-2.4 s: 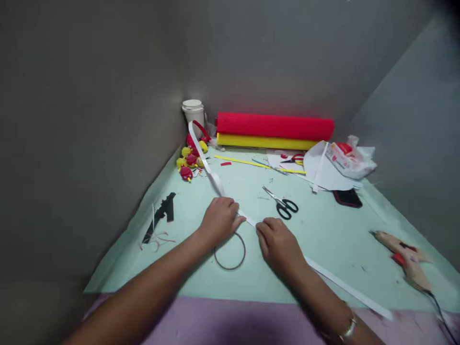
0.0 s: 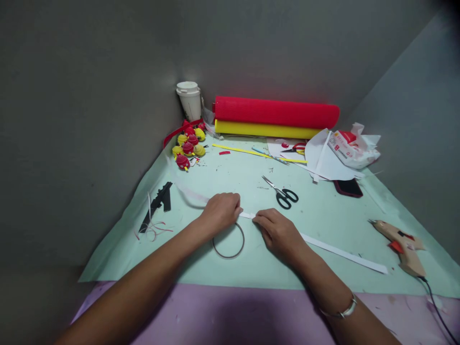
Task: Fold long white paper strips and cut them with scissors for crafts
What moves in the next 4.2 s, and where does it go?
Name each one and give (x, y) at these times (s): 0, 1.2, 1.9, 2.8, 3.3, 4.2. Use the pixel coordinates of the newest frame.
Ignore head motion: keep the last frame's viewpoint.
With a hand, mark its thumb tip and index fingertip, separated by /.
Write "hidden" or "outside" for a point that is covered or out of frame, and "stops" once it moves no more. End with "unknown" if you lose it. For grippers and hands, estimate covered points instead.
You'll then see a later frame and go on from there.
long white paper strip with red backing: (183, 192) (218, 165) hidden (221, 167) stops
long white paper strip: (316, 243) (261, 218) hidden (261, 219) (261, 220) (290, 268)
left hand: (239, 208)/(237, 209) (248, 215)/(245, 210) unknown
right hand: (264, 225)/(252, 221) (265, 225)/(259, 225) (270, 229)/(262, 218) (267, 231)/(260, 222) (267, 232)/(260, 222) (265, 258)/(257, 256)

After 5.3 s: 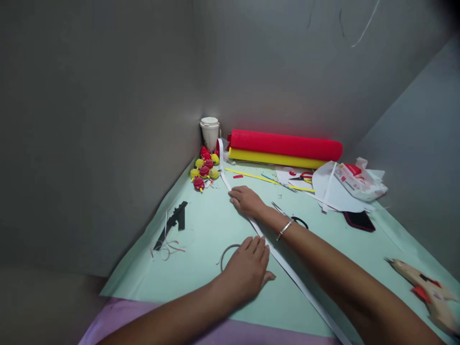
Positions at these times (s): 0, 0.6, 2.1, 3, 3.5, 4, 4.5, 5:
long white paper strip with red backing: (229, 186) (233, 189) (238, 193) (238, 193) (238, 193) (238, 193) (238, 189) (237, 187)
thin roll of clear tape: (234, 262) (234, 262) (254, 264) (265, 244) (262, 253) (273, 279) (293, 284) (284, 275)
left hand: (276, 276)/(269, 248) (276, 272)/(269, 243) (246, 241)/(251, 247) (265, 268)/(263, 246) (264, 259)/(262, 258) (266, 242)/(260, 246) (269, 233)/(265, 235) (265, 229)/(262, 231)
right hand: (232, 199)/(229, 193) (238, 195)/(235, 187) (274, 251)/(271, 266) (267, 260)/(265, 262) (264, 265)/(261, 265) (274, 264)/(272, 258) (287, 267)/(279, 259) (282, 260)/(273, 248)

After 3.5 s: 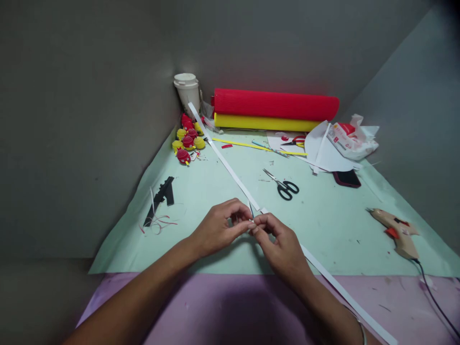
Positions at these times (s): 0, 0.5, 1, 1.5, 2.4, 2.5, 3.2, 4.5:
thin roll of clear tape: (252, 218) (263, 239) (282, 241) (274, 234) (277, 237) stops
left hand: (253, 223)/(252, 223) (255, 207)/(249, 212) (259, 199)/(255, 202) (254, 196)/(252, 199) (253, 196)/(251, 198) (253, 196)/(251, 198) (252, 197)/(250, 199) (250, 199)/(251, 200)
right hand: (254, 228)/(251, 229) (264, 227)/(261, 221) (276, 228)/(269, 221) (272, 222)/(263, 212) stops

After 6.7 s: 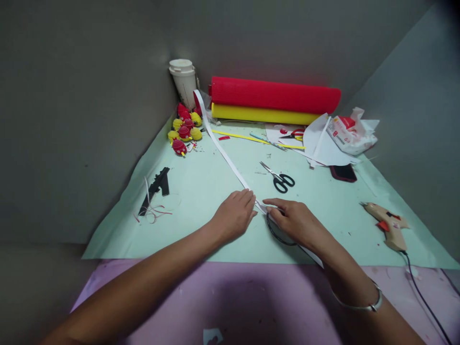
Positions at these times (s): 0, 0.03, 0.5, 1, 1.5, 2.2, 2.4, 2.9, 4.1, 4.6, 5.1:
thin roll of clear tape: (282, 227) (282, 227) (282, 226) (283, 228) (286, 227) (288, 227) (288, 227) (288, 230) (293, 234) (301, 226) (296, 223)
left hand: (256, 212)/(257, 199) (256, 212)/(257, 199) (255, 216)/(257, 206) (258, 228)/(260, 207) (256, 227)/(260, 206) stops
right hand: (270, 208)/(262, 202) (270, 208)/(263, 202) (271, 208)/(263, 203) (269, 209)/(261, 204) (271, 209)/(261, 206) (277, 213)/(268, 208) (281, 219)/(272, 205) (283, 221)/(281, 203) (282, 218)/(270, 213) (289, 210)/(279, 206) (292, 216)/(285, 208)

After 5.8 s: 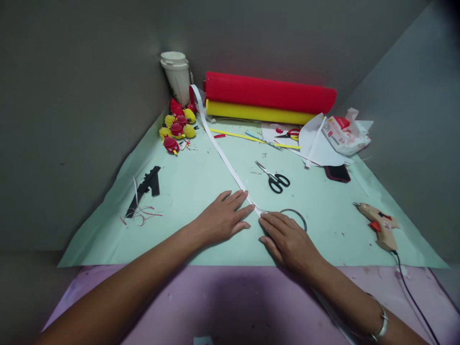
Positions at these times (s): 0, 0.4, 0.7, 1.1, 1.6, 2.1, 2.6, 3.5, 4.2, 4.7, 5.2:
long white paper strip: (316, 294) (312, 294) (296, 269) stops
right hand: (265, 238)/(257, 221) (263, 238)/(257, 220) (264, 236)/(257, 220) (264, 236)/(257, 220) (264, 237)/(257, 220) (265, 236)/(256, 221) (272, 215)/(264, 206) (268, 210)/(266, 213) (272, 212)/(265, 217) (267, 215)/(263, 217) (268, 215)/(259, 208)

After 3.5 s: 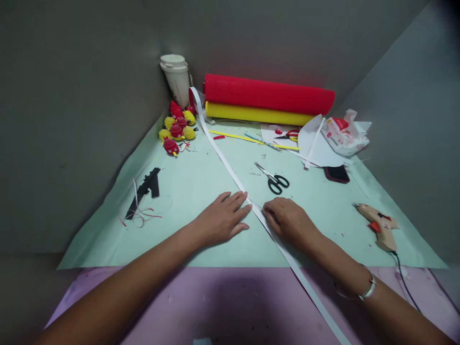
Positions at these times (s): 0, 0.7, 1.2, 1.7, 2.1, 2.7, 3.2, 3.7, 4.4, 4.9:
right hand: (267, 211)/(265, 214) (271, 213)/(264, 218) (266, 216)/(262, 218) (267, 216)/(258, 209) (271, 218)/(257, 209) stops

